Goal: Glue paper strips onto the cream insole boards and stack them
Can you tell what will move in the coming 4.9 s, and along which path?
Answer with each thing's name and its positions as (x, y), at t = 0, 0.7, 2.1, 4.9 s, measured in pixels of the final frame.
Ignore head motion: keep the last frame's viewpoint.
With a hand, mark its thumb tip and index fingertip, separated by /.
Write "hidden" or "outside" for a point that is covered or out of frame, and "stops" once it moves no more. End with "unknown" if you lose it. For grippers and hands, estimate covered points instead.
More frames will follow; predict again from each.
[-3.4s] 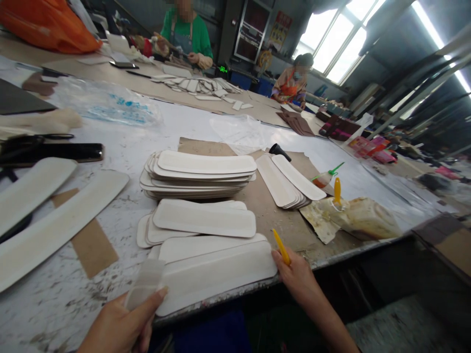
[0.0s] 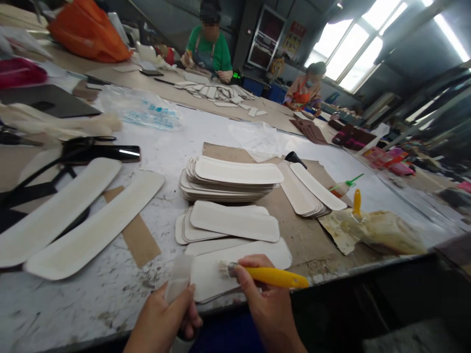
yellow-handled glue brush: (265, 276) (307, 261) (320, 258) (288, 255)
bundle of translucent paper strips: (179, 279) hidden (202, 328) hidden
cream insole board: (239, 266) (239, 266) (239, 266) (232, 274)
translucent paper strip: hidden hidden (256, 292) (227, 277)
right hand: (237, 268)/(235, 266) (293, 250)/(292, 252) (289, 255)/(291, 266) (298, 258)/(292, 258)

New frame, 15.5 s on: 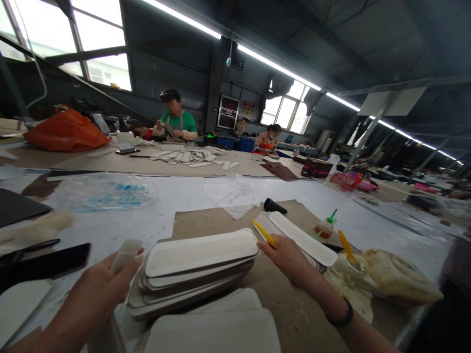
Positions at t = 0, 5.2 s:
yellow-handled glue brush: (266, 235) (354, 248)
cream insole board: (202, 252) (213, 242)
right hand: (259, 242)/(266, 253) (369, 251)/(369, 252)

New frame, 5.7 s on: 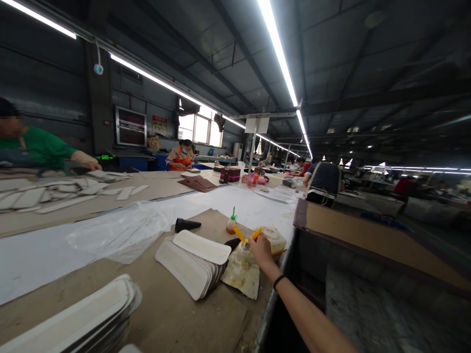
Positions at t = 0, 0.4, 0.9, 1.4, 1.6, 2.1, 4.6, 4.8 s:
yellow-handled glue brush: (241, 236) (261, 260) hidden hidden outside outside hidden hidden
right hand: (249, 237)/(252, 239) (253, 254)/(255, 261) unknown

